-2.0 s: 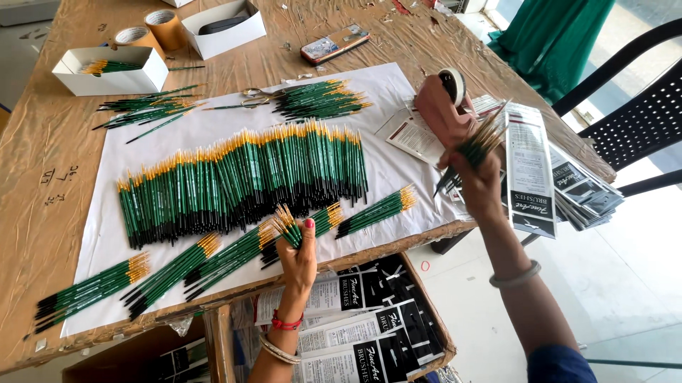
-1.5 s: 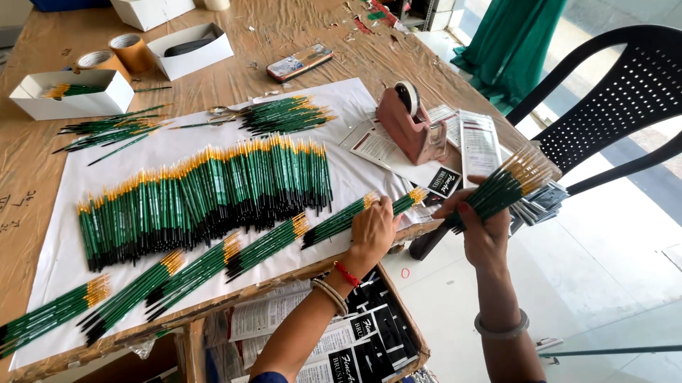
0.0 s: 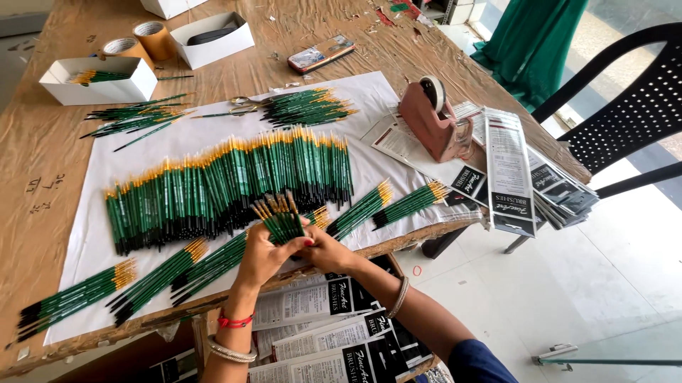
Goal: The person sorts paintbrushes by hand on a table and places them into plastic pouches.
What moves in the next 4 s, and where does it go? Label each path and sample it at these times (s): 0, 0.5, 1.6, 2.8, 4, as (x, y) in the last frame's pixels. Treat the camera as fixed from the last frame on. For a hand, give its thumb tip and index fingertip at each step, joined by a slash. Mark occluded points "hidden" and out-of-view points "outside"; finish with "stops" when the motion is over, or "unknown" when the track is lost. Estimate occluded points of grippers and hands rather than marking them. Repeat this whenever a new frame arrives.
bunch of green paintbrushes: (283, 224) (286, 217) (285, 217) (275, 218) (350, 229)
left hand: (306, 237)/(304, 221) (300, 231)/(308, 223) (271, 205)/(273, 210) (260, 205)/(273, 209) (375, 336)/(389, 351)
right hand: (290, 247)/(280, 233) (294, 249)/(287, 247) (285, 248)/(272, 243) (285, 250)/(273, 245) (352, 214)/(353, 237)

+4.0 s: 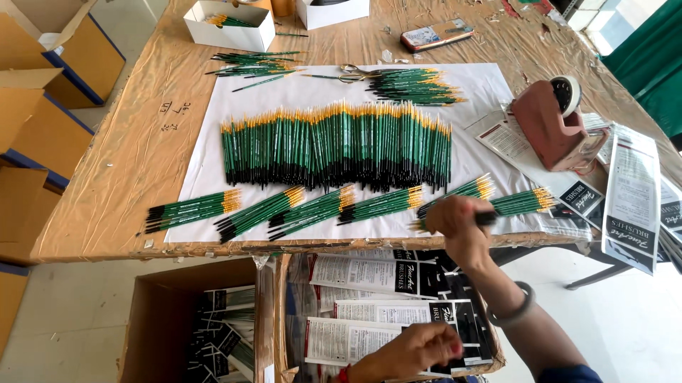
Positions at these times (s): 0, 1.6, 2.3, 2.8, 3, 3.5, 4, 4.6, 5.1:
bunch of green paintbrushes: (456, 220) outside (671, 368) (523, 327) (534, 330) (542, 313) (573, 365) hidden hidden
printed plastic brush pouch: (632, 198) (632, 198) outside (499, 293) (516, 328) (517, 376) outside (516, 371) (485, 337)
left hand: (448, 332)/(456, 351) (435, 382)/(432, 379) (585, 329)/(583, 311) (449, 302)/(456, 281) (487, 294)/(487, 260) (488, 357)/(485, 332) (488, 351)/(494, 344) (518, 347)/(509, 329) (483, 351)/(481, 313)
right hand: (466, 205)/(453, 229) outside outside/(645, 325) (510, 347)/(504, 317) (503, 340)/(500, 323) (501, 300)/(517, 318) (547, 354)/(522, 358) outside/(566, 332) (472, 356)/(466, 341)

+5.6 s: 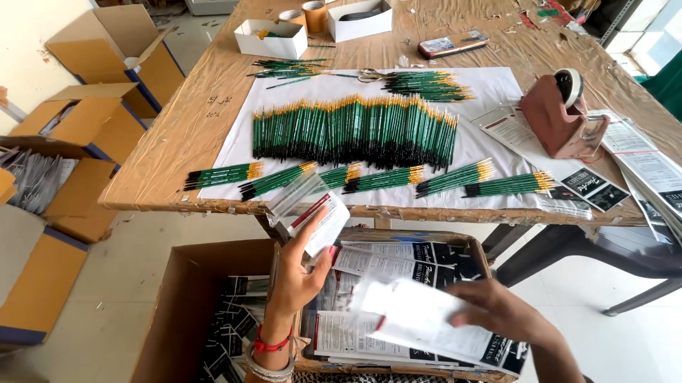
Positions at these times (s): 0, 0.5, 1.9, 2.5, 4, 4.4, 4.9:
bunch of green paintbrushes: (507, 185) (507, 185) (505, 187) (566, 167) hidden hidden hidden
printed plastic brush pouch: (439, 322) (429, 341) (429, 341) (429, 341) hidden hidden hidden
printed plastic brush pouch: (312, 213) (407, 282) (411, 311) (419, 265) (429, 311) stops
printed plastic brush pouch: hidden hidden hidden hidden (377, 248) (399, 285) (393, 298)
left hand: (333, 249)/(327, 208) (425, 302)/(419, 263) (400, 308)/(399, 300) (416, 265)/(415, 240) (397, 265)/(402, 237) (410, 305)/(409, 290) (395, 303)/(394, 294)
right hand: (458, 316)/(447, 295) (428, 258)/(428, 272) (517, 195)/(509, 185) (564, 158)/(539, 187) (428, 251)/(417, 236) (419, 251)/(416, 259) (456, 189)/(448, 177)

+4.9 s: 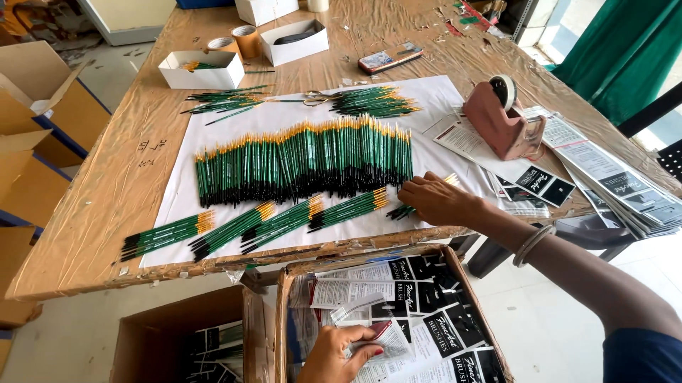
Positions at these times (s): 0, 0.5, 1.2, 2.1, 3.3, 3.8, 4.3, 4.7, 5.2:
bunch of green paintbrushes: (420, 199) (493, 172) (424, 249) hidden hidden hidden hidden hidden hidden
bunch of green paintbrushes: (347, 209) (347, 209) (347, 209) (347, 209) (426, 177) (491, 239) (660, 328) outside outside
printed plastic brush pouch: (375, 335) (371, 314) (391, 289) (386, 341) (386, 341) hidden hidden hidden hidden
left hand: (380, 352)/(377, 341) (378, 336)/(378, 329) (402, 311)/(403, 291) (317, 276)/(307, 269) (244, 340)/(239, 324) unknown
right hand: (418, 212)/(408, 201) (496, 152)/(490, 171) (397, 248)/(407, 269) (390, 329)/(384, 303) (422, 170)/(419, 189) (482, 226)/(480, 253) (663, 307)/(647, 333) outside outside

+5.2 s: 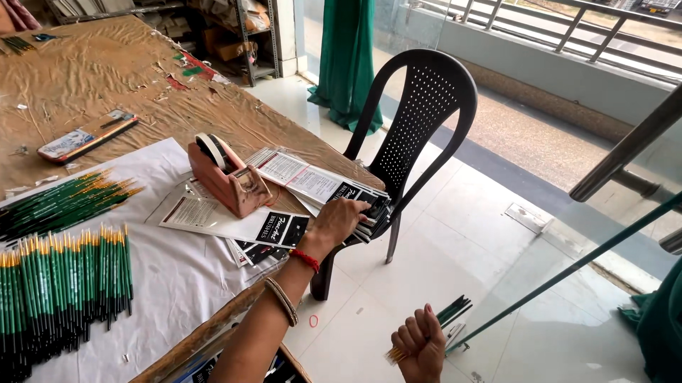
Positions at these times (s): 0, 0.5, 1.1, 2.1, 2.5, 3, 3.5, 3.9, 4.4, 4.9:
bunch of green paintbrushes: (429, 329) (406, 239) (366, 203) outside outside outside hidden hidden hidden hidden
printed plastic brush pouch: (320, 185) (335, 173) (322, 179) outside outside outside outside outside outside outside
left hand: (365, 215)/(367, 208) (344, 179)/(346, 165) (348, 185)/(359, 168) outside outside outside outside outside outside outside
right hand: (429, 307)/(429, 335) (400, 220)/(380, 214) (348, 182)/(337, 186) outside outside outside outside outside outside outside

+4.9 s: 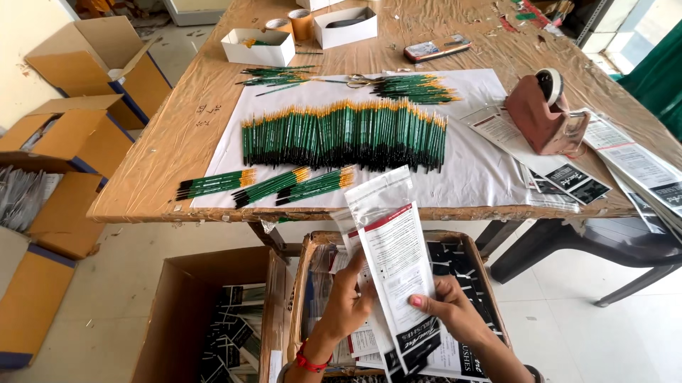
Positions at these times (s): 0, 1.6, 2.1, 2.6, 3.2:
bunch of green paintbrushes: (315, 185) (315, 185) (315, 189) (432, 172) (405, 217)
printed plastic brush pouch: (396, 266) (363, 249) stops
printed plastic brush pouch: (360, 277) hidden hidden hidden (384, 285)
right hand: (412, 300)/(407, 301) (323, 199)/(318, 195) (327, 190)/(326, 184) (412, 167)/(413, 191) (398, 202)/(399, 199)

